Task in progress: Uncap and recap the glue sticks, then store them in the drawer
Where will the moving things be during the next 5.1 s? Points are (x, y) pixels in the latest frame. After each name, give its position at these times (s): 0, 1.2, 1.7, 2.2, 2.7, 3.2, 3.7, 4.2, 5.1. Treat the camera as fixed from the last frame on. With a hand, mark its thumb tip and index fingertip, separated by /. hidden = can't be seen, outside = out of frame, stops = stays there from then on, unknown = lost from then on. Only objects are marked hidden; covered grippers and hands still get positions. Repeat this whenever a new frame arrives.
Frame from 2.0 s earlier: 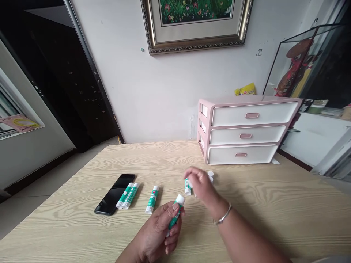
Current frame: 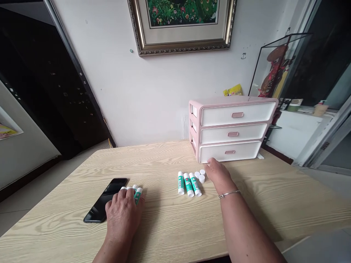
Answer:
green and white glue stick: (134, 190) (129, 198) stops
green and white glue stick: (180, 183) (177, 179) (167, 175) (172, 183) (167, 191) (159, 185) (155, 185) (146, 191) (140, 196)
green and white glue stick: (188, 185) (188, 185) (188, 185) (188, 185) (188, 185) (188, 185) (188, 185) (188, 185) (178, 186)
white glue stick cap: hidden hidden hidden hidden hidden (208, 162) (209, 177) hidden hidden
left hand: (140, 195)/(134, 194) (182, 188)/(181, 182) (168, 179)/(171, 176) (180, 189)/(181, 184) (183, 195)/(179, 200) (171, 182)/(171, 189) (167, 184)/(167, 185) (147, 193)/(145, 193) (165, 192)/(167, 194)
right hand: (207, 165)/(208, 164) (189, 167)/(185, 166) (185, 164)/(183, 168) (181, 171)/(178, 172) (183, 175)/(177, 175) (207, 162)/(208, 158) (209, 171)/(207, 166) (200, 163)/(197, 164) (179, 186)/(172, 178)

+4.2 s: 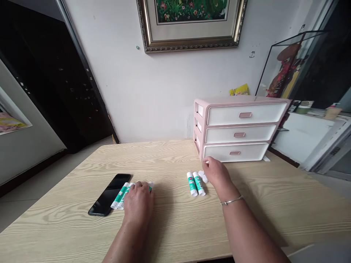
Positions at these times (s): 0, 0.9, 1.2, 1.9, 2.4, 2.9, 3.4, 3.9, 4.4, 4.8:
green and white glue stick: (150, 188) (144, 192) stops
green and white glue stick: (192, 184) (184, 184) (175, 187) (172, 194) (172, 197) (168, 220) (156, 193) (153, 190) stops
white glue stick cap: hidden hidden (175, 178) hidden hidden (204, 165) hidden hidden hidden hidden
left hand: (150, 189)/(148, 190) (168, 190)/(170, 192) (178, 196)/(176, 185) (178, 196)/(179, 190) (178, 196)/(179, 206) (170, 210)/(175, 221) (153, 199)/(154, 190) (154, 196)/(153, 196) (155, 199)/(155, 203) (157, 199)/(157, 203)
right hand: (204, 162)/(201, 163) (182, 185)/(175, 176) (172, 181)/(170, 172) (174, 181)/(170, 182) (175, 186)/(170, 186) (199, 160)/(196, 162) (202, 158)/(199, 160) (215, 166)/(215, 165) unknown

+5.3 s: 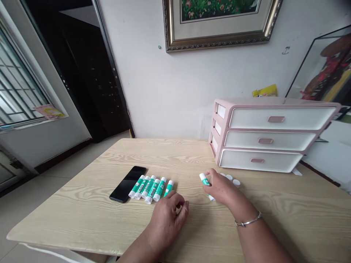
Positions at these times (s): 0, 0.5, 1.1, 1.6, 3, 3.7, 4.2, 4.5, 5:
green and white glue stick: (137, 186) (137, 186) (137, 186) (137, 186) (137, 186) (137, 186) (142, 179) (151, 177) (167, 181)
green and white glue stick: (142, 187) (142, 187) (142, 187) (142, 187) (142, 187) (142, 187) (147, 180) (157, 178) (167, 194)
green and white glue stick: (148, 186) (148, 186) (148, 186) (148, 186) (148, 186) (148, 186) (153, 181) (162, 181) (164, 188)
green and white glue stick: (152, 191) (152, 191) (152, 191) (152, 191) (152, 191) (152, 191) (155, 187) (164, 191) (168, 204)
green and white glue stick: (160, 188) (160, 188) (160, 188) (160, 188) (160, 188) (160, 188) (161, 187) (171, 194) (172, 211)
green and white glue stick: (168, 189) (168, 189) (168, 189) (168, 189) (168, 189) (168, 187) (165, 194) (179, 196) (184, 199)
green and white glue stick: (206, 184) (191, 182) (193, 194) (188, 192) (185, 191) (176, 188) (173, 194) (184, 194) (187, 197)
white glue stick cap: (202, 177) (193, 175) (209, 173) (222, 171) hidden hidden (230, 188) stops
left hand: (186, 199)/(186, 208) (193, 189)/(195, 184) (198, 196)/(197, 200) (190, 191)/(192, 200) (184, 196)/(182, 194) (173, 194)/(174, 194) (159, 189)/(154, 181) (163, 195)/(168, 187) (168, 200)/(175, 184)
right hand: (206, 185)/(204, 174) (190, 177)/(193, 173) (195, 181)/(189, 180) (221, 164)/(218, 164) unknown

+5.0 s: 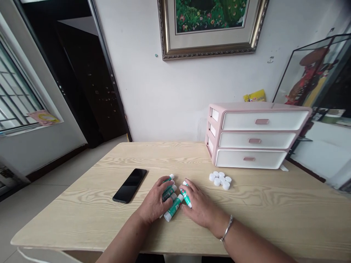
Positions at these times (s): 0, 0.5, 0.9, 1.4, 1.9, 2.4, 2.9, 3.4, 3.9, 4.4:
green and white glue stick: (168, 192) (166, 187) (166, 186) (168, 183) stops
green and white glue stick: (170, 200) (165, 205) (160, 205) stops
green and white glue stick: (184, 196) (182, 192) (183, 192) (180, 187) stops
green and white glue stick: (186, 194) (187, 192) (189, 190) (184, 183) stops
left hand: (169, 198)/(175, 183) (167, 192)/(171, 181) (166, 189)/(169, 180) (163, 174)/(164, 171) (159, 154)/(165, 170) (150, 163)/(153, 191) (150, 167)/(156, 195) (156, 168)/(159, 197) stops
right hand: (185, 205)/(180, 187) (185, 199)/(179, 183) (185, 194)/(183, 182) (187, 174)/(186, 172) (193, 153)/(190, 169) (195, 159)/(194, 185) (193, 164)/(194, 191) (192, 166)/(195, 194) (192, 167)/(196, 195) (195, 164)/(197, 190)

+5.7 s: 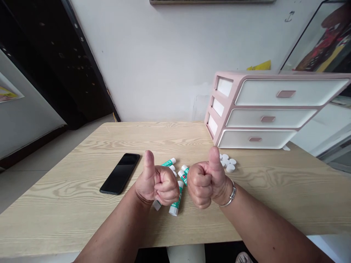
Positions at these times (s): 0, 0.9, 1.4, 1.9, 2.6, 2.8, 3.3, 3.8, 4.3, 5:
left hand: (147, 150)/(155, 184) (155, 140)/(162, 175) (150, 145)/(157, 178) (149, 149)/(158, 184) (150, 150)/(158, 185) (151, 151)/(159, 185) (154, 149)/(156, 179) (165, 160)/(165, 159) (169, 164)/(167, 163) (168, 163)/(168, 165)
right hand: (208, 145)/(208, 176) (210, 137)/(209, 167) (207, 139)/(205, 169) (205, 144)/(204, 175) (203, 145)/(204, 176) (203, 145)/(204, 177) (211, 144)/(208, 170) (218, 142)/(216, 145) (216, 160)/(211, 153) (216, 162)/(208, 156)

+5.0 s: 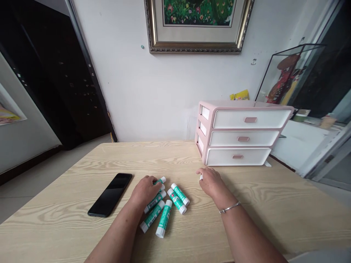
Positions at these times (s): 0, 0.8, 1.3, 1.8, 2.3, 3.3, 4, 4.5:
green and white glue stick: (159, 182) (158, 182) (159, 177) (165, 177) (167, 179) (165, 183) (146, 180) (140, 174)
white glue stick cap: (201, 177) (176, 171) (176, 176) (177, 171) (176, 174) (171, 179) (149, 173) hidden
left hand: (159, 182)/(159, 184) (163, 180)/(158, 185) (161, 177)/(159, 180) (168, 180)/(169, 177) (171, 182)/(173, 178) (174, 182)/(173, 188) (148, 169)/(151, 185) (148, 167)/(145, 181)
right hand: (204, 179)/(197, 174) (177, 171)/(176, 168) (177, 173)/(177, 170) (180, 170)/(179, 167) (179, 173)/(178, 169) (173, 184)/(171, 172) (183, 173)/(182, 168) (185, 169)/(184, 168)

